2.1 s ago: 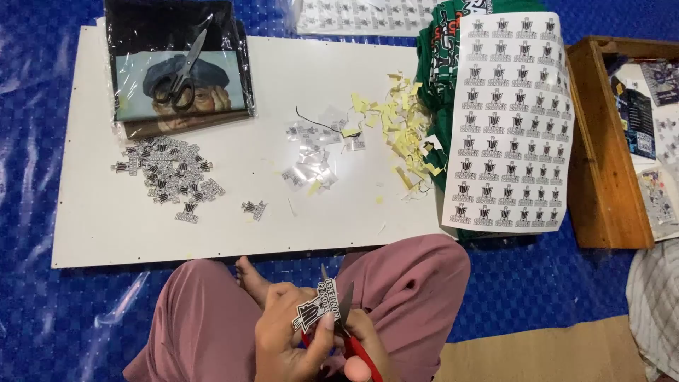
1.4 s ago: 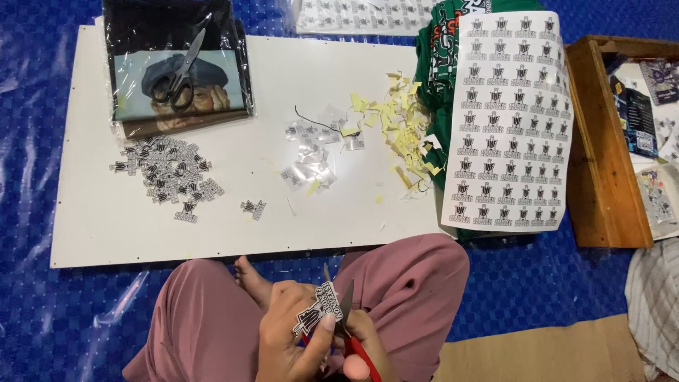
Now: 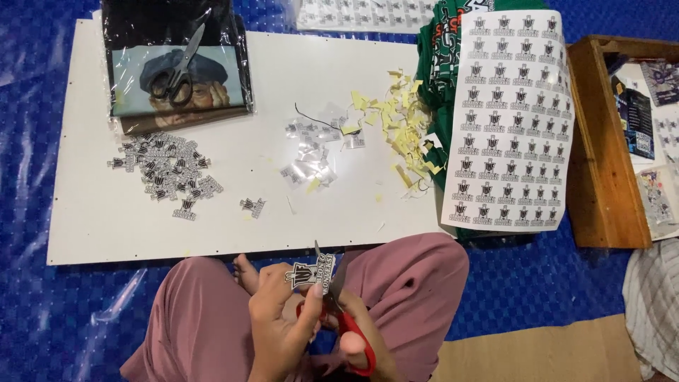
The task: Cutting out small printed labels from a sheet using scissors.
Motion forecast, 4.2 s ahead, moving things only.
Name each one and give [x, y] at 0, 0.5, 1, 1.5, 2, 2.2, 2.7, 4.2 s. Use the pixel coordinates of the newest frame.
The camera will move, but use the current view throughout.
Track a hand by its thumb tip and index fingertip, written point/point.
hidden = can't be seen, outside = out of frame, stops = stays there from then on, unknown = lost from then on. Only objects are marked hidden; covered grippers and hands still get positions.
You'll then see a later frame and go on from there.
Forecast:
small black-and-white printed label: [313, 274] [314, 274] [313, 277] [310, 278] [313, 280] [313, 281] [316, 292] [305, 290]
left hand: [319, 292]/[319, 284] [319, 293]/[318, 285] [318, 296]/[317, 285] [315, 299]/[311, 294] [315, 302]/[311, 295] [315, 302]/[313, 295] [327, 305]/[336, 311] [317, 307]/[319, 294]
right hand: [344, 345]/[305, 291] [347, 337]/[306, 289] [348, 335]/[298, 297] [349, 342]/[296, 300] [350, 341]/[297, 297] [350, 341]/[300, 305] [332, 331]/[311, 302] [351, 354]/[315, 326]

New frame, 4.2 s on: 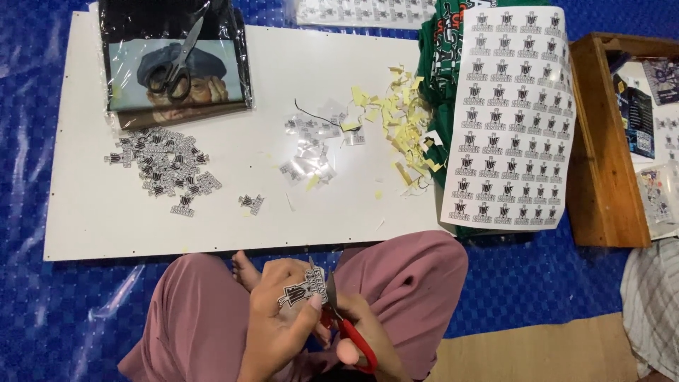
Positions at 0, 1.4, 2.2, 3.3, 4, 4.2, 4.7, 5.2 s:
small black-and-white printed label: [306, 288] [317, 272] [307, 254] [326, 271] [325, 274] stops
left hand: [317, 305]/[320, 292] [310, 296]/[271, 263] [308, 288]/[309, 270] [325, 294]/[295, 278] [324, 297]/[295, 284] [323, 298]/[294, 286] [326, 298]/[297, 289] [326, 300]/[299, 292]
right hand: [352, 352]/[315, 324] [337, 331]/[319, 316] [332, 329]/[316, 314] [346, 338]/[309, 291] [350, 339]/[305, 300] [343, 338]/[309, 298] [347, 339]/[309, 286] [350, 340]/[310, 284]

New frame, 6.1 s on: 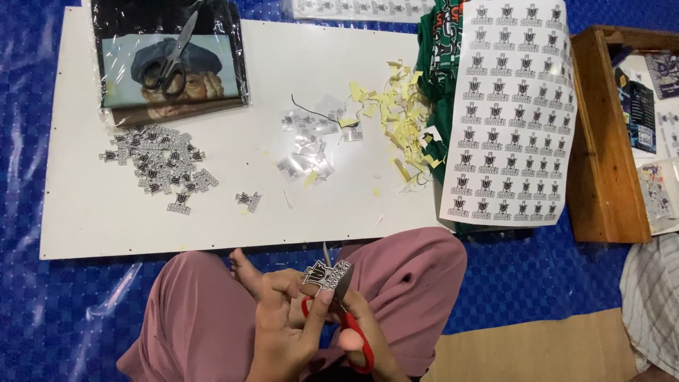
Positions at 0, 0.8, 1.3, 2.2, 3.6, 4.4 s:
red-handled scissors: [339, 306] [340, 309] [338, 312] [337, 314] [353, 314] [350, 320]
small black-and-white printed label: [328, 275] [327, 279] [324, 279] [321, 283] [329, 295] [332, 298]
left hand: [327, 298]/[297, 296] [327, 302]/[296, 297] [321, 302]/[308, 275] [317, 303]/[301, 278] [329, 305]/[329, 303] [337, 307]/[341, 314]
right hand: [345, 343]/[316, 284] [328, 328]/[301, 294] [347, 342]/[311, 315] [335, 338]/[314, 322] [361, 345]/[330, 325] [360, 361]/[324, 323]

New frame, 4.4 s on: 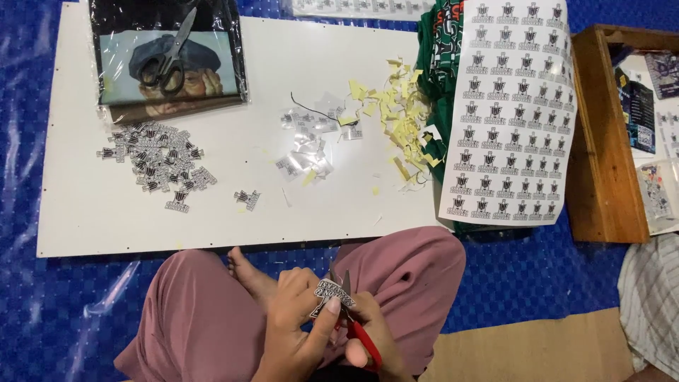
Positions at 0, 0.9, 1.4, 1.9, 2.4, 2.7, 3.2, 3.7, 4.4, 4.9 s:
red-handled scissors: [349, 318] [346, 325] [346, 325] [379, 279] [386, 272] [388, 274] [381, 270] [372, 273] [338, 309] [343, 316]
small black-and-white printed label: [331, 296] [334, 301] [332, 301] [325, 288] [331, 265] [332, 269] [329, 271] [311, 273] [318, 288] [324, 295]
left hand: [336, 305]/[339, 312] [338, 310]/[345, 318] [336, 312]/[338, 319] [328, 302]/[321, 303] [337, 278]/[336, 273] [337, 279]/[328, 279] [331, 285]/[326, 283] [315, 281]/[310, 281] [322, 294]/[327, 293] [330, 303]/[335, 302]
right hand: [359, 359]/[322, 320] [354, 363]/[324, 315] [345, 356]/[327, 327] [349, 296]/[359, 264] [352, 279]/[369, 256] [351, 281]/[370, 255] [349, 283]/[367, 255] [343, 294]/[345, 262] [340, 348]/[311, 301] [338, 346]/[326, 294]

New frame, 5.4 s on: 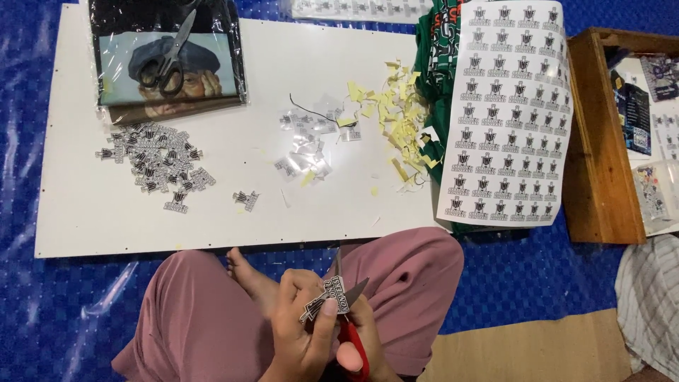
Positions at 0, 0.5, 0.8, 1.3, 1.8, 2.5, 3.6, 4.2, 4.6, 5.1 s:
red-handled scissors: [344, 319] [344, 322] [341, 323] [334, 323] [332, 318] [333, 319] stops
small black-and-white printed label: [327, 298] [328, 301] [321, 303] [311, 302] [312, 292] [314, 295] [313, 300] stops
left hand: [331, 305]/[336, 302] [334, 306]/[337, 308] [328, 309]/[330, 308] [317, 311]/[319, 308] [315, 303]/[315, 293] [319, 310]/[321, 303] [315, 319]/[317, 309] [316, 321]/[316, 311] [316, 322]/[316, 315] [320, 322]/[318, 316]
right hand: [342, 351]/[322, 302] [339, 345]/[327, 311] [351, 366]/[320, 320] [349, 367]/[306, 328] [344, 353]/[311, 305] [322, 326]/[309, 304] [356, 359]/[321, 304] [358, 366]/[316, 304] [354, 365]/[313, 304] [326, 330]/[309, 310]

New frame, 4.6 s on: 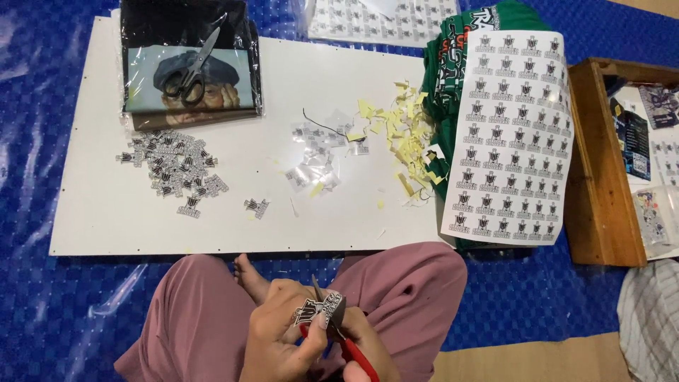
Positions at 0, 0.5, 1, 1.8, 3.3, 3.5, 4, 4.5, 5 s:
red-handled scissors: [338, 334] [338, 332] [341, 333] [346, 335] [376, 296] [385, 291] [368, 294] [338, 317] [343, 321]
small black-and-white printed label: [320, 308] [321, 311] [323, 318] [331, 320] [326, 291] [330, 293] [314, 292] [315, 296] [322, 302]
left hand: [322, 328]/[321, 320] [325, 328]/[324, 322] [331, 331]/[321, 318] [333, 325]/[336, 319] [330, 297]/[333, 292] [335, 300]/[334, 291] [320, 295]/[318, 293] [320, 297]/[315, 302] [327, 302]/[322, 308]
right hand: [358, 369]/[318, 312] [330, 338]/[313, 318] [340, 355]/[328, 317] [365, 369]/[322, 309] [342, 305]/[356, 282] [353, 299]/[367, 271] [346, 309]/[341, 284] [344, 356]/[313, 314] [354, 358]/[312, 298]

